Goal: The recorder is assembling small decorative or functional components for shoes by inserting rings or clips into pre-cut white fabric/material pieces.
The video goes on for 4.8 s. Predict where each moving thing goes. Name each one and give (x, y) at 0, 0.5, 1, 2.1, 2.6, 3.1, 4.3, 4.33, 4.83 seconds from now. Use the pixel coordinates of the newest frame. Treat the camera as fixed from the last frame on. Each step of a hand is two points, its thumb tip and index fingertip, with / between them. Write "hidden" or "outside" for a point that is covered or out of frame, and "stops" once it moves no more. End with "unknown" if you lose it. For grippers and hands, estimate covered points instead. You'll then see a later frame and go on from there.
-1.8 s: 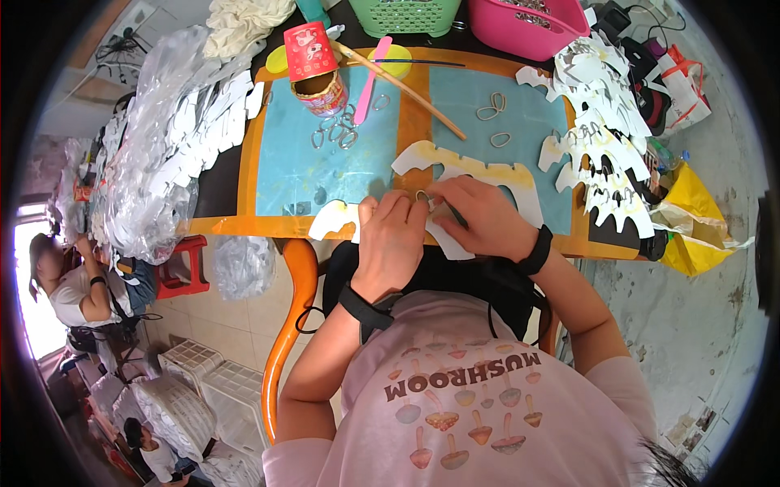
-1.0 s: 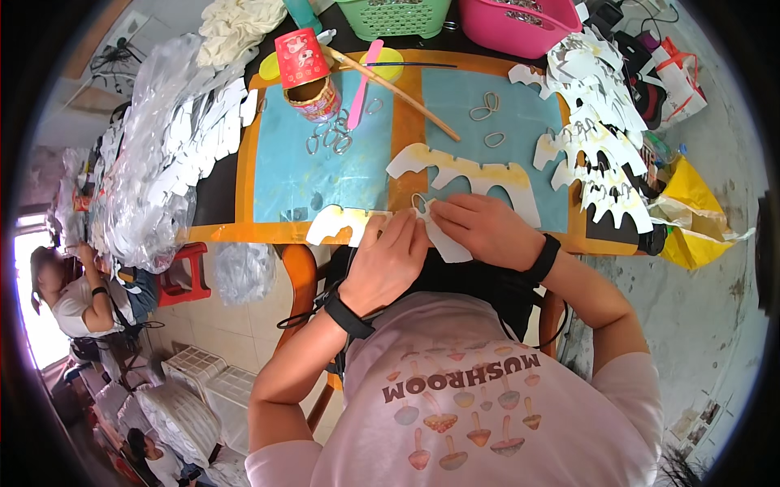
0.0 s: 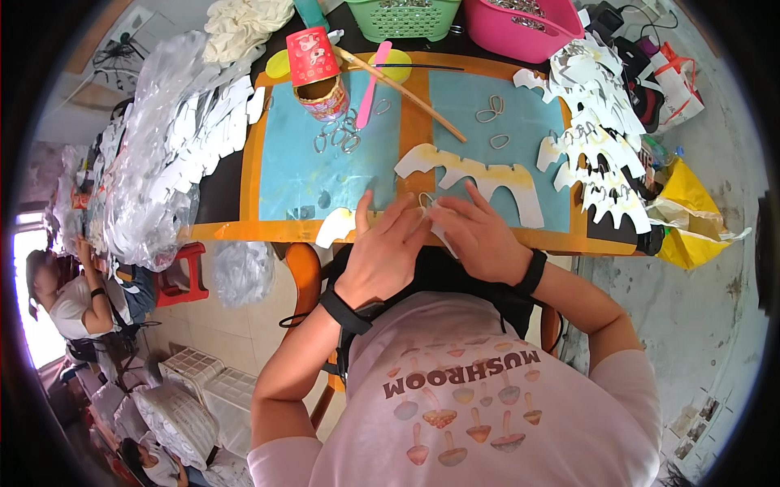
white scalloped fabric piece: (391, 224) (395, 226) (404, 216) (382, 232) (375, 236) (370, 234) (397, 217) stops
oval metal ring: (425, 201) (424, 201) hidden (415, 220) hidden hidden hidden hidden hidden
oval metal ring: (498, 141) (498, 141) (502, 145) (446, 228) (410, 223) (383, 232) hidden hidden (402, 199)
left hand: (407, 245)/(426, 225) (409, 238)/(424, 224) (417, 215)/(432, 192) (394, 242)/(386, 251) (378, 247)/(372, 248) (378, 250)/(367, 245) (403, 248)/(387, 234) (402, 242)/(387, 226) (399, 214)/(399, 191)
right hand: (455, 234)/(430, 211) (441, 220)/(426, 184) (502, 146)/(500, 136) (452, 240)/(450, 225) (412, 227)/(409, 215) (388, 220)/(387, 217) (419, 210)/(418, 205) (424, 208)/(419, 204) (423, 228)/(414, 208)

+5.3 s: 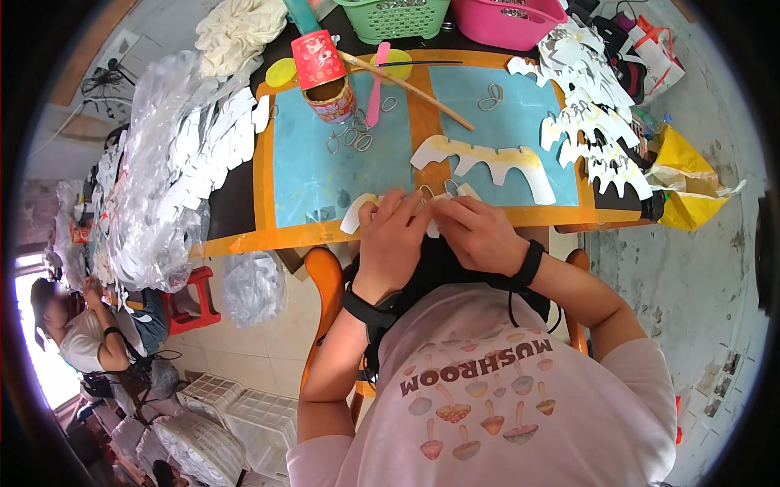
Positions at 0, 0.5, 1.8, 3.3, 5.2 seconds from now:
left hand: (416, 225)/(428, 203) (418, 229)/(430, 212) (418, 244)/(431, 216) (420, 250)/(439, 218) (419, 249)/(439, 213)
right hand: (450, 232)/(439, 216) (446, 213)/(435, 204) (440, 212)/(447, 208) (441, 207)/(445, 201) (447, 200)/(452, 185)

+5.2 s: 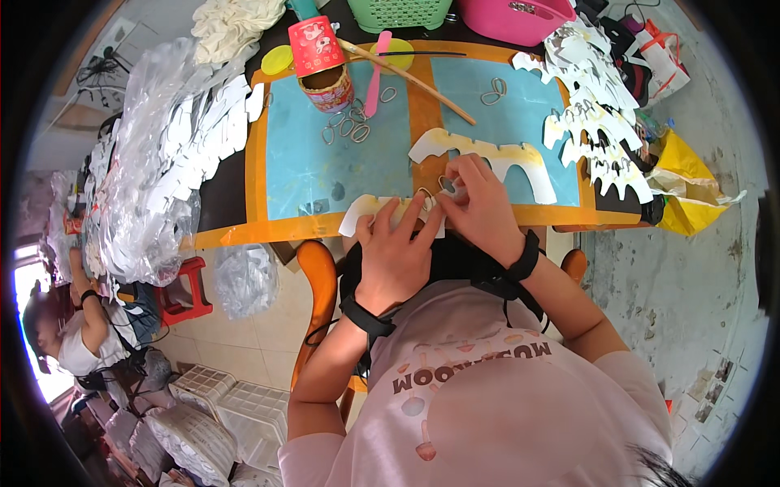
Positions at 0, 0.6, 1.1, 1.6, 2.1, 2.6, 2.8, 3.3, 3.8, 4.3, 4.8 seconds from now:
left hand: (415, 245)/(436, 209) (421, 243)/(440, 207) (437, 207)/(426, 203) (420, 206)/(416, 207) (416, 214)/(412, 211) (413, 213)/(395, 197) (411, 210)/(388, 187) (412, 222)/(418, 198) (415, 229)/(422, 202) (417, 245)/(434, 213) (420, 247)/(440, 212)
right hand: (445, 196)/(451, 181) (458, 210)/(441, 192) (459, 207)/(448, 182) (457, 208)/(441, 184) (440, 212)/(423, 194) (438, 215)/(433, 192) (439, 216)/(430, 203) (442, 216)/(434, 204) (452, 215)/(442, 207) (463, 218)/(448, 207) (459, 217)/(443, 202)

